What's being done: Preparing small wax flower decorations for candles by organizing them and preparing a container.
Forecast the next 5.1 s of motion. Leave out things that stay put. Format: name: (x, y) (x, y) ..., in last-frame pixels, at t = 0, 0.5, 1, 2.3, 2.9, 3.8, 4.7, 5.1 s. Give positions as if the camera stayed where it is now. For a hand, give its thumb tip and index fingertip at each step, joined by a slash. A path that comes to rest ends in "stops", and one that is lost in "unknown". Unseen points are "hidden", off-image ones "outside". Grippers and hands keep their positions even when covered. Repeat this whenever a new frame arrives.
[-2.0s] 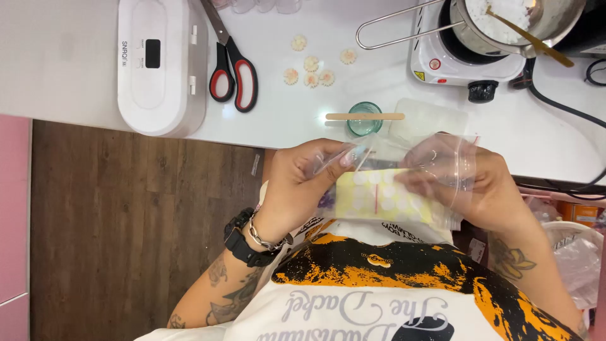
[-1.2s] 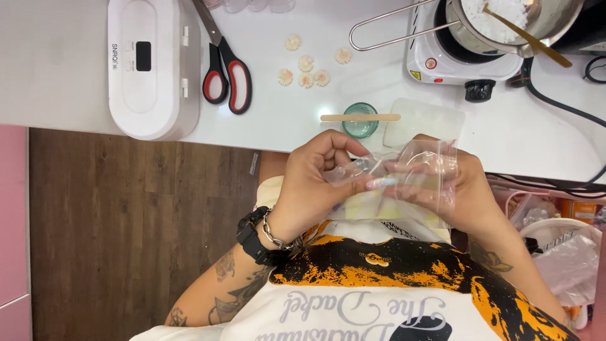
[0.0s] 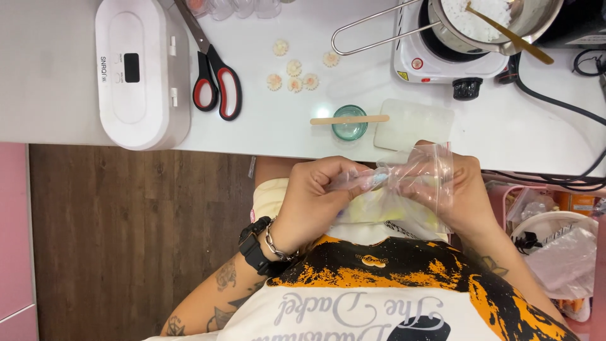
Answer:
clear zip bag of candle supplies: (393, 191) (391, 191) (387, 192) (388, 201) (384, 207) (391, 200) (394, 202) (396, 193)
left hand: (367, 185)/(370, 177) (370, 180)/(352, 176) (362, 185)/(361, 176) (363, 184)/(357, 181) (367, 203)/(344, 192) (345, 206)/(343, 178) (376, 237)/(369, 156) (362, 208)/(361, 163)
right hand: (400, 193)/(399, 178) (392, 188)/(390, 166) (392, 193)/(393, 179) (398, 199)/(389, 183) (386, 207)/(385, 196) (422, 190)/(416, 180) (407, 208)/(408, 194) (449, 171)/(454, 162)

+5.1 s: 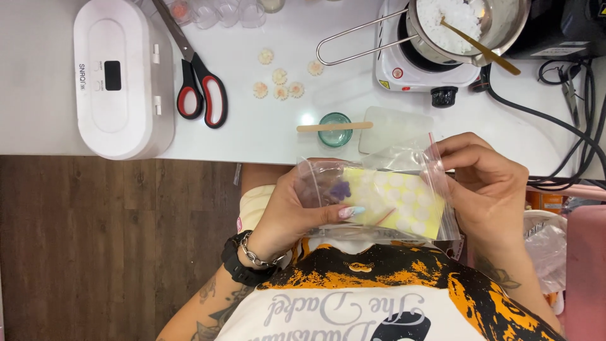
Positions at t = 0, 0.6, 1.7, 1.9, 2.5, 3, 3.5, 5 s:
clear zip bag of candle supplies: (379, 196) (381, 203) (371, 180) (355, 166) (301, 153) (379, 131) (370, 162) hidden
white candle wick with metal tab: hidden hidden (452, 162) (507, 134) (458, 172) (452, 166) (474, 175) (500, 172)
left hand: (347, 212)/(344, 168) (351, 213)/(352, 178) (314, 169)/(326, 164) (290, 158)/(305, 153) (284, 171)/(309, 165) (269, 151)/(333, 148) (322, 224)/(324, 176) outside
right hand: (427, 175)/(432, 165) (398, 200)/(400, 184) (470, 163)/(478, 170) (522, 142)/(520, 148) (465, 156)/(453, 143) (415, 137)/(418, 156) (443, 150)/(437, 142) (472, 140)/(466, 139)

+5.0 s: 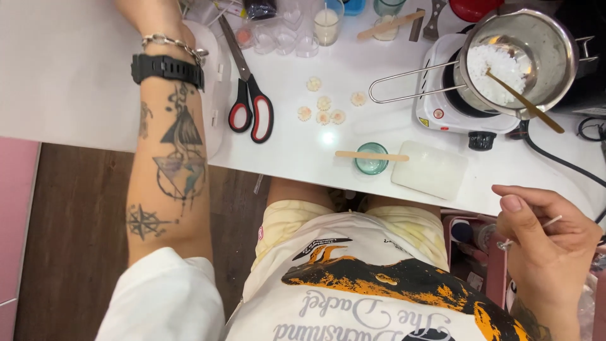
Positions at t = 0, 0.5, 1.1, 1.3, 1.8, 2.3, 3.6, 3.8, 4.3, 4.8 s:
white candle wick with metal tab: (532, 231) (493, 203) (474, 227) (459, 231) (446, 244) (451, 238) (465, 234) (465, 234) (459, 239) (469, 197)
small wax flower: (313, 83) (313, 83) (313, 83) (313, 83) (313, 83) (313, 83) hidden hidden (315, 94) (392, 184)
left hand: outside (408, 236)/(416, 212) (408, 234)/(412, 222) (401, 229)/(401, 214) (403, 232)/(410, 216) (402, 235)/(404, 224) (308, 101)/(311, 94) (313, 102)/(315, 95) (320, 100)/(311, 89) (393, 199)/(391, 172)
right hand: (506, 197)/(499, 195) (577, 172)/(516, 193) (448, 211)/(451, 184) (427, 234)/(428, 213) (412, 236)/(411, 222) (412, 238)/(410, 223) (423, 231)/(423, 220) (423, 231)/(423, 221) (419, 236)/(419, 227) (452, 200)/(426, 183)

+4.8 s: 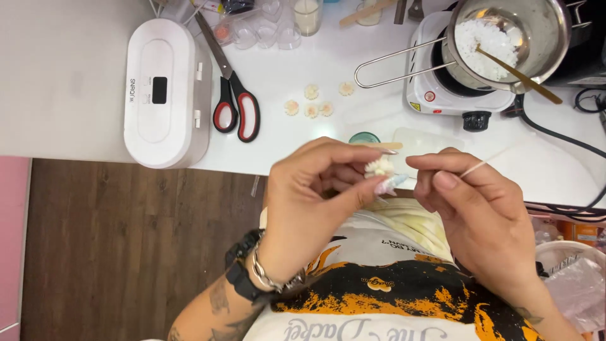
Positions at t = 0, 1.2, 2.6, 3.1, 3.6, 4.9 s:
white candle wick with metal tab: (461, 176) (492, 228) hidden outside outside outside
small wax flower: (380, 169) (430, 187) (349, 177) (345, 184) stops
long gold spoon: (518, 76) (518, 76) (518, 76) (562, 66) (568, 54) (572, 59)
left hand: (380, 183)/(377, 155) (427, 203)/(435, 172) (349, 189)/(348, 168) (345, 197)/(344, 175) (339, 194)/(337, 175) (341, 194)/(340, 175)
right hand: (443, 181)/(417, 165) (438, 195)/(447, 178) (534, 145)/(557, 88) outside outside outside

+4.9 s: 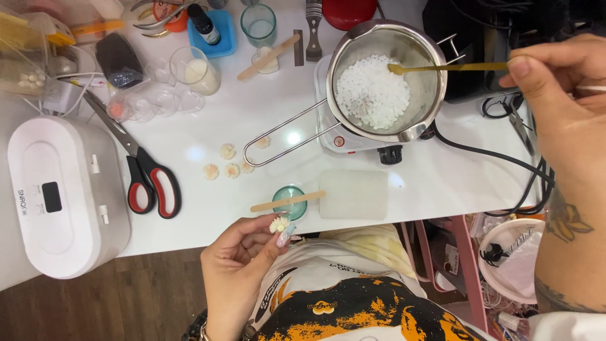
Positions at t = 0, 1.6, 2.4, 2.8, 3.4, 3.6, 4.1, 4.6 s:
white candle wick with metal tab: (589, 88) (578, 132) (543, 78) (496, 144) (435, 228) (400, 227) (268, 134) (265, 142)
small wax flower: (279, 225) (280, 226) (264, 224) (257, 231) (205, 147) (200, 151) stops
small wax flower: (232, 170) (232, 170) (232, 170) (232, 170) (232, 170) (232, 170) (235, 179) (238, 187)
small wax flower: (262, 142) (262, 142) (262, 142) (262, 142) (262, 142) (262, 142) (262, 148) (261, 154)
long gold spoon: (454, 67) (436, 122) (428, 86) (417, 73) stops
left hand: (280, 237)/(277, 217) (283, 238)/(278, 216) (265, 234)/(262, 209) (259, 239)/(255, 212) (206, 142)/(203, 132) (199, 147)/(190, 135) (238, 186)/(228, 154) (250, 210)/(227, 176)
right hand: (520, 69)/(521, 66) (500, 108)/(500, 106) (481, 73)/(486, 58) (463, 177)/(459, 162) (385, 213)/(382, 201) (361, 209)/(355, 196) (274, 146)/(263, 131) (265, 158)/(264, 146)

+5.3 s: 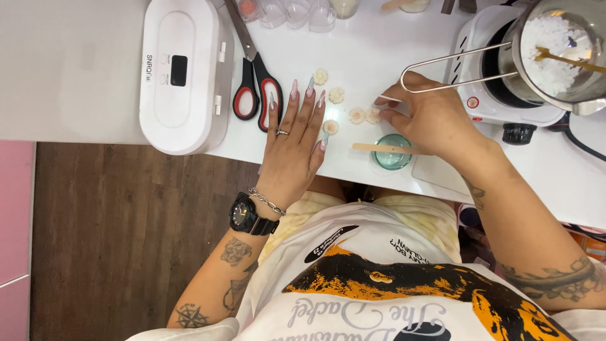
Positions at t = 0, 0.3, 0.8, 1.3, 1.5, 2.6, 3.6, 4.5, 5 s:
white candle wick with metal tab: (390, 99) (397, 98) (448, 186) (521, 216) (519, 217) (547, 253) (529, 230) (513, 230) (515, 251)
steel melting pot with wax flakes: (568, 51) (568, 51) (568, 51) (568, 51) (568, 51) (605, 42) outside stops
clear glass with white candle: (344, 8) (344, 8) (344, 8) (361, 25) (357, 50) (380, 52) stops
small dark bottle with black cap: outside outside outside outside outside outside outside (370, 67) (416, 77)
left hand: (323, 144)/(323, 105) (323, 128)/(319, 87) (354, 43)/outside (366, 53)/outside (363, 79)/outside (445, 46)/outside outside (365, 77)/(379, 36) (415, 87)/(435, 64)
right hand: (381, 115)/(381, 101) (387, 116)/(390, 99) (428, 155)/(427, 143) (481, 176)/(478, 161) (479, 177)/(477, 162) (513, 208)/(515, 194) (494, 198)/(495, 183) (480, 198)/(481, 183) (482, 219)/(483, 203)

